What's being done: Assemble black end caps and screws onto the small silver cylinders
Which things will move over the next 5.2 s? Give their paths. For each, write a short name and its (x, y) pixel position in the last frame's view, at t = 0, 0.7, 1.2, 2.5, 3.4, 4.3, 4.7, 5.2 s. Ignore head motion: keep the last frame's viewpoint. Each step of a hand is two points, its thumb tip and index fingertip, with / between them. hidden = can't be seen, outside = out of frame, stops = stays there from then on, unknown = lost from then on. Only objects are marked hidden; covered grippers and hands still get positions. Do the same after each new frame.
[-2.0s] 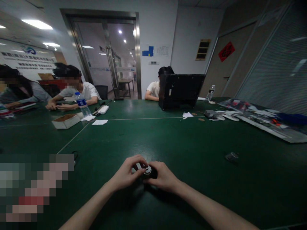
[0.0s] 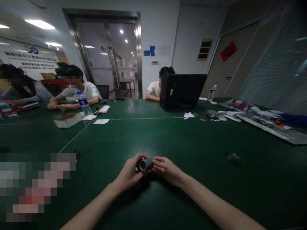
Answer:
larger silver cylinder: (146, 164) (148, 168) (147, 166) (148, 170) (146, 166) (147, 170) stops
left hand: (149, 172)/(147, 162) (148, 173)/(147, 166) (150, 175)/(147, 165) (149, 176)/(149, 168) (143, 172)/(147, 163) (151, 183)/(150, 169) (145, 174)/(148, 163) (144, 172)/(147, 164)
right hand: (152, 161)/(152, 161) (149, 176)/(146, 173) (148, 179)/(146, 175) (150, 178)/(149, 174) (152, 164)/(153, 164) (151, 177)/(146, 164) (150, 178)/(147, 170) (150, 178)/(147, 170)

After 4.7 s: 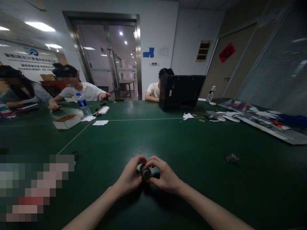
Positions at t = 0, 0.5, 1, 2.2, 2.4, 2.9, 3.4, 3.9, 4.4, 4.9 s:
larger silver cylinder: (146, 172) (146, 172) (146, 172) (147, 172) (146, 171) (145, 164) (144, 165) (146, 166) (144, 163) (146, 165)
left hand: (144, 175)/(146, 164) (142, 173)/(146, 165) (144, 176)/(146, 166) (149, 178)/(149, 168) (148, 176)/(148, 167) (144, 168)/(142, 163) (143, 172)/(143, 165) (145, 173)/(148, 166) (143, 167)/(147, 163) (146, 172)/(148, 164)
right hand: (149, 180)/(146, 171) (149, 179)/(146, 171) (148, 180)/(144, 169) (148, 184)/(148, 169) (148, 182)/(148, 168) (153, 166)/(149, 158) (152, 163)/(150, 160) (152, 162)/(151, 164) (155, 168)/(153, 168) (154, 174)/(150, 162)

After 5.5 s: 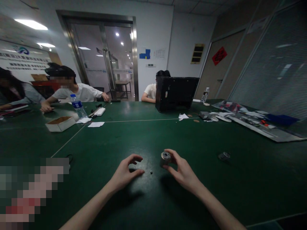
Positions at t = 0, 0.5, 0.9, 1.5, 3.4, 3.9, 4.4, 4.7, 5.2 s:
larger silver cylinder: (165, 159) (242, 172) (246, 171) (242, 171) stops
small dark screw: (151, 172) (151, 172) (151, 172) (151, 172) (249, 164) (247, 164) (246, 165) (245, 165) hidden
left hand: (143, 171)/(143, 160) (143, 168)/(142, 161) (142, 167)/(142, 161) (140, 163)/(141, 162) (140, 165)/(140, 164) stops
right hand: (165, 166)/(164, 154) (237, 173)/(244, 170) (240, 172)/(251, 168) (167, 175)/(162, 171) (251, 165)/(252, 165) (250, 168)/(251, 167) unknown

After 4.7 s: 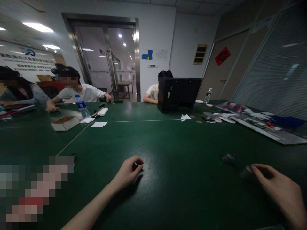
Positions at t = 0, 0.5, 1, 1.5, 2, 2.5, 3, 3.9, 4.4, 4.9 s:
smaller silver cylinder: (228, 158) (228, 158) (195, 163) (151, 170) (147, 174) (148, 172) (148, 169) stops
left hand: (143, 166)/(144, 165) (143, 166)/(144, 166) (144, 166)/(144, 167) (145, 168)/(146, 170) (146, 174)/(146, 174) (145, 173)/(147, 171) (144, 172)/(145, 171) (143, 168)/(143, 169) (144, 167)/(144, 169) (143, 169)/(143, 171)
right hand: (254, 168)/(256, 170) (244, 163)/(250, 158) (208, 155)/(208, 153) (151, 180)/(145, 169) (148, 181)/(145, 171) (151, 179)/(146, 166) (150, 174)/(147, 165) (150, 171)/(148, 162) (152, 166)/(149, 162) (152, 168)/(150, 164)

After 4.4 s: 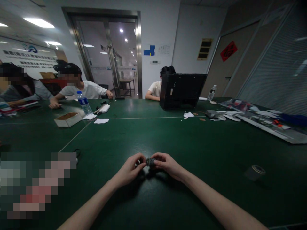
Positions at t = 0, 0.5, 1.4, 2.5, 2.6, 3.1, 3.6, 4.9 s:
left hand: (146, 164)/(146, 166) (145, 166)/(145, 167) (146, 169)/(146, 169) (145, 166)/(147, 164) (145, 166)/(148, 165) (145, 165)/(150, 162) (148, 173)/(152, 162) (147, 175)/(151, 162)
right hand: (154, 163)/(151, 159) (154, 165)/(152, 161) (153, 166)/(151, 162) (153, 168)/(150, 162) (153, 169)/(150, 161) (152, 169)/(151, 158) (153, 171)/(149, 158) (151, 169)/(150, 164)

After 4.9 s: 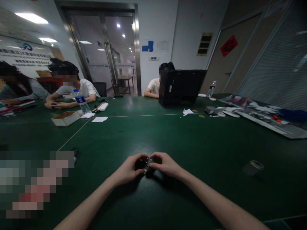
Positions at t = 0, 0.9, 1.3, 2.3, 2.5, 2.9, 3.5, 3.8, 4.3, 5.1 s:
tiny metal fastener: hidden hidden hidden hidden hidden (149, 164) (148, 163) (148, 164) (154, 160) hidden
right hand: (149, 166)/(148, 162) (152, 159)/(148, 161) (152, 161)/(150, 160) (150, 167)/(150, 161) (149, 172)/(148, 164) (150, 172)/(147, 162) (150, 165)/(147, 163) (149, 165)/(148, 165) (155, 161)/(153, 161) (152, 169)/(149, 161)

